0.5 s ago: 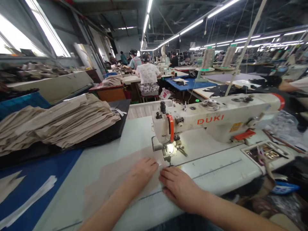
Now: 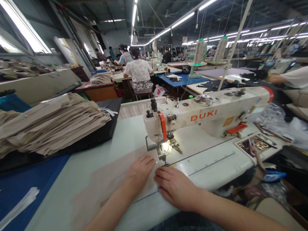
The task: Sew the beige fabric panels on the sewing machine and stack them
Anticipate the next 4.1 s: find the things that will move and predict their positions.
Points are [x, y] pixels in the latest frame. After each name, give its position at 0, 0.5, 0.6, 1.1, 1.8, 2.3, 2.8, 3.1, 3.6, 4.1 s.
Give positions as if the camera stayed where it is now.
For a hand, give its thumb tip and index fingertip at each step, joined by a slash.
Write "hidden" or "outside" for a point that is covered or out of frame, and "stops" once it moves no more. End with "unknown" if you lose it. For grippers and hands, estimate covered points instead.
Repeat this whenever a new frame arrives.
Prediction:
beige fabric panel with zipper: [118, 187] [117, 187] [117, 186] [117, 184] [125, 173] [127, 168] [127, 167] [127, 168] [126, 170] [127, 164]
left hand: [149, 164]/[155, 164] [149, 164]/[156, 164] [150, 164]/[156, 164] [151, 166]/[157, 162] [159, 158]/[162, 153] [160, 156]/[162, 152] [160, 156]/[162, 151] [160, 157]/[163, 152] [161, 157]/[163, 152] [159, 151]/[161, 150]
right hand: [158, 190]/[153, 182] [158, 191]/[154, 183] [158, 189]/[154, 182] [161, 164]/[160, 164] [163, 154]/[163, 155] [163, 152]/[163, 154] [163, 152]/[164, 154] [164, 153]/[163, 154] [164, 153]/[163, 155] [165, 153]/[166, 157]

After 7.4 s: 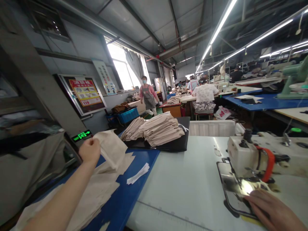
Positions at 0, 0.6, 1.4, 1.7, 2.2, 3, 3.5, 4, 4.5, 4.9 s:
beige fabric panel with zipper: hidden [184, 201] [197, 199] [198, 200] [199, 201] [197, 198] [195, 195] [196, 195] [198, 194] [198, 192]
white label strip: hidden hidden hidden hidden [144, 169] [144, 169] [137, 170] [228, 197] [231, 194] [220, 188]
right hand: [250, 205]/[244, 198] [248, 198]/[242, 199] outside/[222, 216] outside/[223, 215] outside/[224, 216] outside/[223, 213] outside/[222, 212] outside/[232, 217] outside/[234, 210] outside/[235, 211]

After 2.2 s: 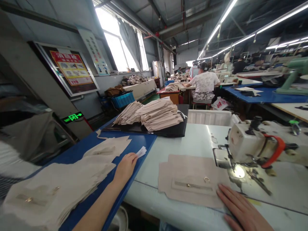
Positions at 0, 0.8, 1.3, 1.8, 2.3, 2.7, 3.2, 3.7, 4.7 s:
beige fabric panel with zipper: [193, 181] [192, 179] [190, 177] [192, 177] [194, 176] [194, 174] stops
white label strip: [141, 152] [141, 152] [133, 153] [222, 178] [224, 176] [215, 171] [217, 167] stops
left hand: [136, 157]/[138, 158] [135, 156]/[135, 158] [134, 154]/[135, 154] [216, 180]/[217, 181] [215, 176]/[220, 177] [218, 178]/[225, 182] [225, 173]/[229, 176] [224, 175]/[228, 178] [222, 175]/[230, 176]
right hand: [226, 215]/[215, 194] [224, 214]/[215, 192] [223, 213]/[214, 190] [231, 223]/[223, 195] [236, 215]/[226, 189] [235, 214]/[227, 190] stops

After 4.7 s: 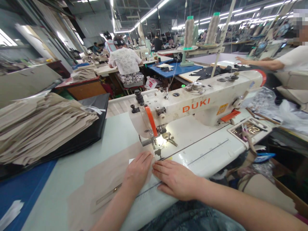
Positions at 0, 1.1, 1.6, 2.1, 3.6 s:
beige fabric panel with zipper: [111, 186] [113, 185] [118, 175] [118, 171] [117, 170]
white label strip: [140, 159] [139, 159] [143, 153] [142, 149] [140, 147]
left hand: [146, 161]/[154, 156] [151, 162]/[154, 155] [154, 155]/[158, 149] [154, 153]/[158, 146] [154, 150]/[155, 144]
right hand: [156, 190]/[151, 173] [156, 156]/[157, 155] [159, 150]/[160, 151] [158, 149]/[160, 150] [157, 148]/[159, 149]

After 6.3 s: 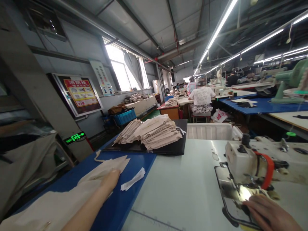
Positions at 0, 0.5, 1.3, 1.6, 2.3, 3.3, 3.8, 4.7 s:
beige fabric panel with zipper: [108, 169] [117, 157] [111, 140] [166, 186] [189, 218] [191, 204] [200, 209] [199, 209]
left hand: [118, 174]/[119, 179] [111, 161]/[113, 158] [101, 131]/[102, 123] [183, 190]/[197, 183] [218, 220]/[224, 205] [220, 221]/[221, 200] [139, 178]/[140, 176] [133, 180]/[135, 180]
right hand: [251, 210]/[244, 204] [249, 209]/[241, 202] [247, 205]/[242, 205] [229, 225]/[219, 219] [231, 220]/[226, 217] outside/[235, 230] outside/[238, 223] outside/[240, 226]

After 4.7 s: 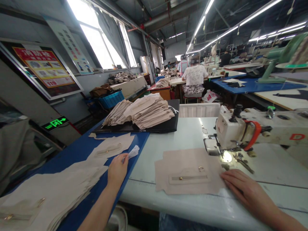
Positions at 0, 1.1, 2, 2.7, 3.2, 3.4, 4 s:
beige fabric panel with zipper: [189, 172] [188, 168] [184, 171] [184, 169] [183, 168] [183, 169] [185, 164]
white label strip: [133, 152] [196, 166] [209, 163] [205, 161] [205, 161] [205, 161] [206, 156]
left hand: [126, 157]/[129, 157] [188, 165]/[190, 164] [210, 167]/[216, 170] [211, 165]/[216, 168] [211, 166]/[216, 169] [213, 168]/[217, 169] [217, 165]/[218, 161]
right hand: [227, 183]/[220, 179] [225, 195]/[215, 182] [224, 192]/[218, 179] [224, 192]/[218, 179] [225, 191]/[218, 179] [226, 182]/[221, 177] [223, 165]/[222, 163]

